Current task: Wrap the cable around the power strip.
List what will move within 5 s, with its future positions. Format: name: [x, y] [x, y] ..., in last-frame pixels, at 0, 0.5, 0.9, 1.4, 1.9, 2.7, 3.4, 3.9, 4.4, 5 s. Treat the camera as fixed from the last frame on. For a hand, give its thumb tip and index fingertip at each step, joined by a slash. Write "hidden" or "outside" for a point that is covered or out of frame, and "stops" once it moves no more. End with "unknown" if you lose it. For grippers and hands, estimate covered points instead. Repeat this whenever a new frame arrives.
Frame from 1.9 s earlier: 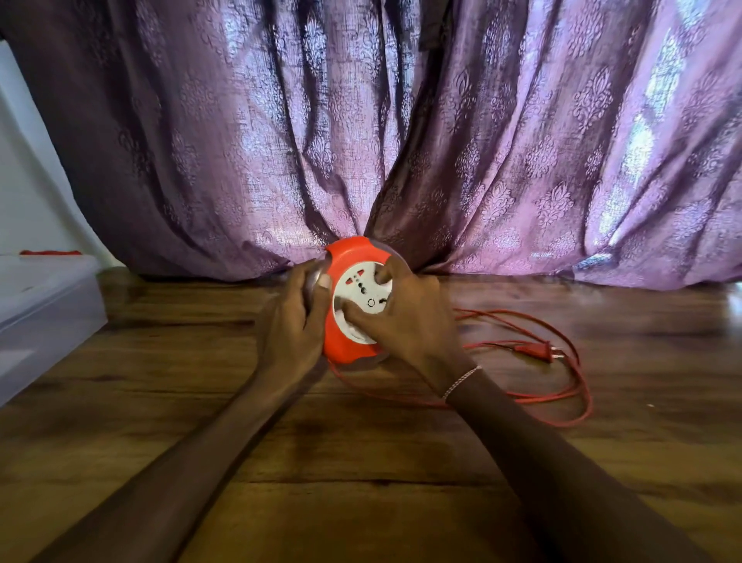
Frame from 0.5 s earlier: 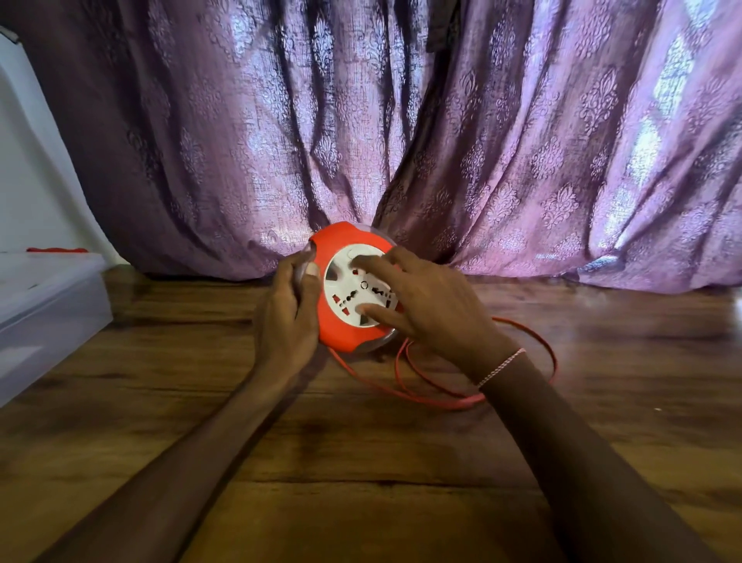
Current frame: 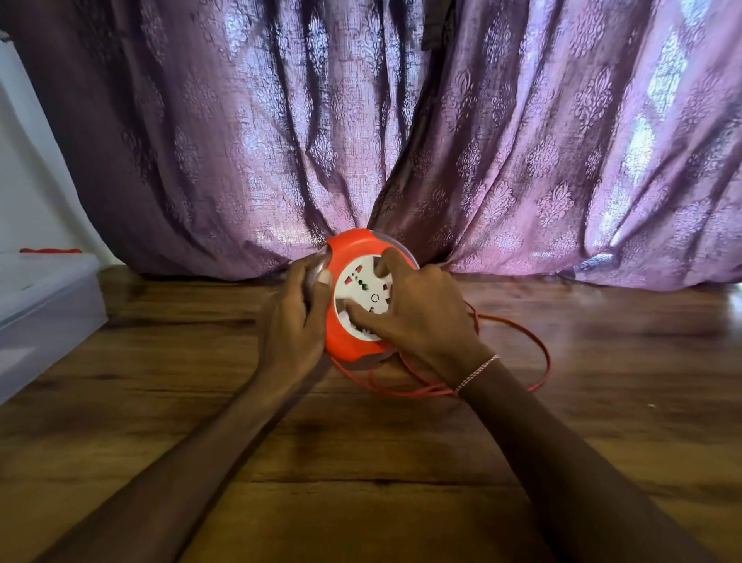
orange and white round power strip reel: [369, 296] [356, 285] [365, 298] [369, 296] [358, 286] [359, 288] [362, 294] [371, 293] [355, 283] [370, 293]
left hand: [321, 273]/[324, 256] [305, 265]/[309, 251] [318, 270]/[323, 257] [321, 274]/[322, 255] [306, 265]/[310, 248] [310, 265]/[310, 251] [315, 267]/[319, 256] [322, 272]/[323, 253] [304, 262]/[305, 248] [323, 272]/[322, 252]
right hand: [344, 307]/[373, 269] [359, 315]/[356, 260] [371, 329]/[345, 287] [352, 279]/[388, 282] [365, 313]/[341, 272] [346, 306]/[367, 259] [375, 318]/[338, 291] [343, 295]/[383, 272] [361, 308]/[343, 264] [344, 291]/[384, 270]

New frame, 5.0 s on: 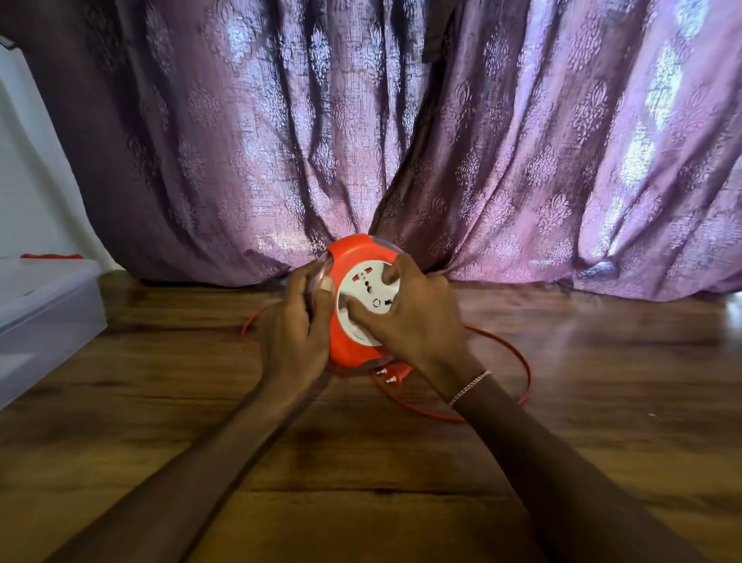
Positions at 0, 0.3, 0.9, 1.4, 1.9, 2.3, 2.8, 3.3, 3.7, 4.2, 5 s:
orange and white round power strip reel: [371, 301] [362, 294] [371, 302] [364, 300] [360, 306] [365, 304] [359, 293] [371, 305] [368, 301] [364, 296] [356, 292]
left hand: [325, 279]/[323, 260] [313, 274]/[317, 258] [325, 277]/[325, 259] [316, 276]/[321, 258] [317, 277]/[325, 268] [320, 277]/[324, 263] [310, 272]/[314, 255] [324, 281]/[326, 264] [319, 278]/[321, 258] [313, 274]/[317, 256] [306, 269]/[310, 253]
right hand: [345, 299]/[386, 278] [353, 292]/[383, 271] [343, 313]/[376, 272] [347, 302]/[380, 274] [377, 333]/[344, 301] [347, 329]/[356, 271] [351, 305]/[369, 263] [348, 326]/[370, 278] [355, 286]/[398, 289] [360, 325]/[353, 273] [362, 321]/[334, 283]

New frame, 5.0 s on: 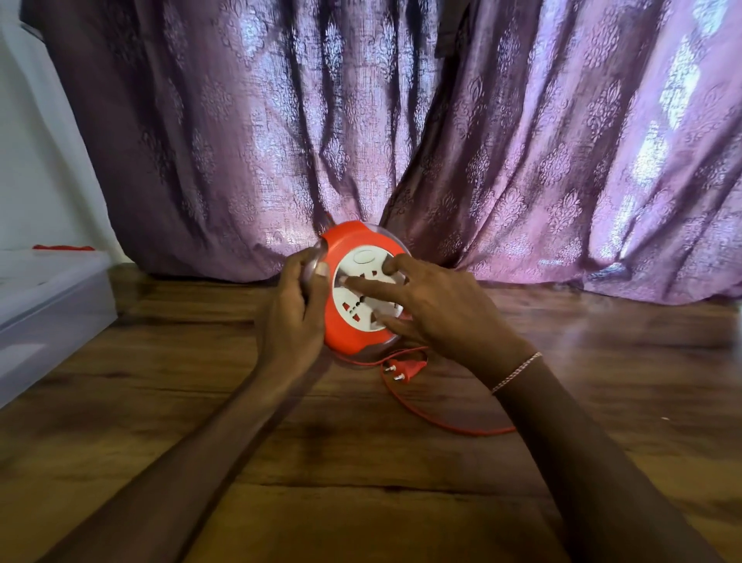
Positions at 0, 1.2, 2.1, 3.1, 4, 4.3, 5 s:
orange and white round power strip reel: [368, 288] [367, 280] [379, 287] [385, 295] [378, 295] [384, 293] [372, 287]
left hand: [319, 265]/[322, 248] [315, 263]/[314, 242] [332, 272]/[328, 248] [337, 273]/[340, 252] [330, 269]/[334, 253] [334, 271]/[337, 251] [323, 265]/[324, 247]
right hand: [373, 317]/[346, 279] [364, 297]/[376, 254] [366, 268]/[403, 275] [357, 292]/[401, 268] [379, 330]/[362, 280] [356, 291]/[398, 265] [372, 319]/[352, 272]

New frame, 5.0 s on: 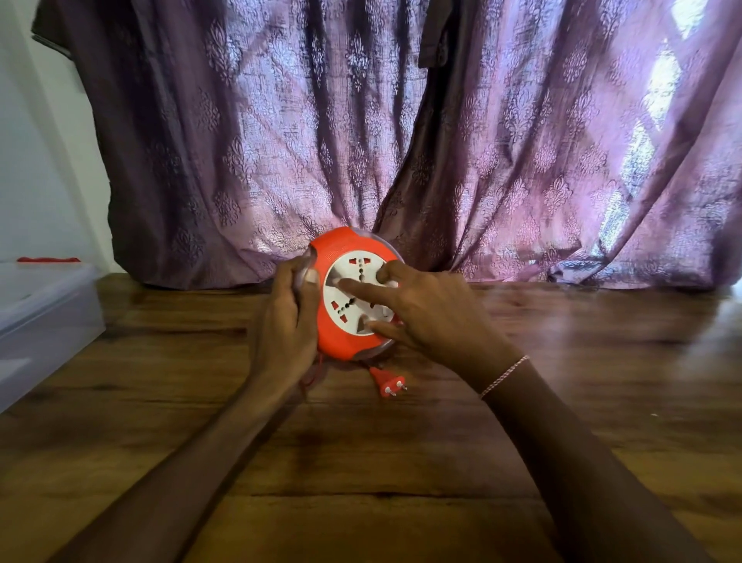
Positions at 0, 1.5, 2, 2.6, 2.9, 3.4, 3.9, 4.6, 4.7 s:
orange and white round power strip reel: [359, 293] [364, 296] [372, 302] [373, 300] [367, 293] [347, 275] [356, 279] [365, 321] [362, 323]
left hand: [310, 271]/[311, 253] [311, 274]/[315, 253] [321, 278]/[323, 259] [321, 279]/[324, 256] [313, 273]/[315, 253] [288, 267]/[292, 250] [308, 278]/[310, 265] [327, 309]/[339, 324] [322, 308]/[327, 325]
right hand: [360, 325]/[340, 278] [369, 332]/[341, 287] [344, 320]/[365, 269] [342, 300]/[384, 274] [344, 290]/[381, 266] [413, 247]/[419, 258] [393, 267]/[390, 263] [400, 303]/[390, 313] [399, 305]/[390, 310]

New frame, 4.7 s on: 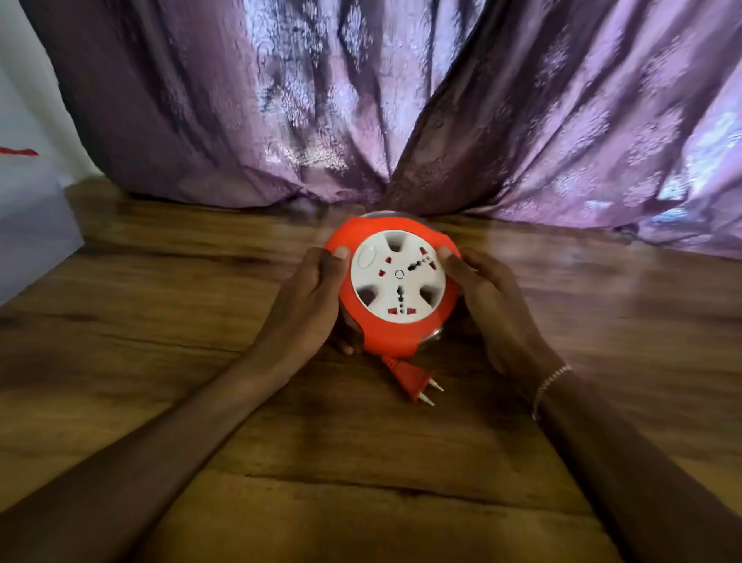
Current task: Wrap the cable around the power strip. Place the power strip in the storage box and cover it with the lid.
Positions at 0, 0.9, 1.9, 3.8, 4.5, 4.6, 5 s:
orange and white round power strip reel: [398, 277] [378, 304] stops
clear plastic storage box with red latches: [29, 230] [29, 230] outside [317, 195] [300, 157] stops
clear plastic lid: [16, 180] [16, 180] outside [320, 201] [311, 185] [310, 187] [306, 181]
left hand: [343, 247]/[347, 267] [320, 291]/[315, 300] outside [181, 178]/[200, 206] [220, 180]/[203, 194] [222, 176]/[205, 192] [220, 167]/[202, 187]
right hand: [441, 250]/[427, 254] [418, 297]/[426, 313] [45, 168]/[67, 177] [415, 230]/[416, 235] [394, 189]/[402, 201] [393, 192]/[402, 208] [395, 191]/[401, 214]

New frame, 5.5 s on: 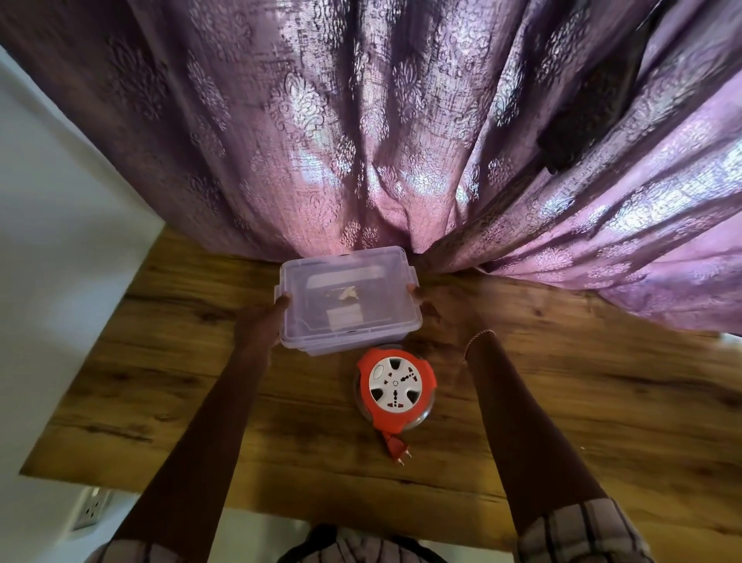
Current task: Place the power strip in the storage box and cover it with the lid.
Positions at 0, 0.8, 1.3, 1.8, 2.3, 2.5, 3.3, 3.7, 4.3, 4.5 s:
orange and white round power strip reel: [395, 385] [395, 385] [395, 385] [395, 385] [396, 386] [416, 381] [350, 261] [336, 264] [353, 309] [352, 314]
clear plastic lid: [348, 294] [524, 307] [523, 377] stops
left hand: [290, 293]/[285, 312] [435, 306]/[435, 281] [470, 347]/[468, 326] [443, 349]/[452, 346] [370, 373]/[365, 374] [390, 372]/[384, 370] [326, 272]/[323, 268] [312, 278]/[304, 271] [332, 311]/[317, 292] [330, 314]/[315, 295]
right hand: [407, 289]/[408, 299] [624, 302]/[594, 308] [583, 418]/[583, 398] [541, 385]/[543, 375] [427, 380]/[425, 373] [449, 381]/[444, 372] [376, 313]/[376, 301] [375, 308]/[372, 286] [358, 320]/[364, 304] [357, 326]/[371, 309]

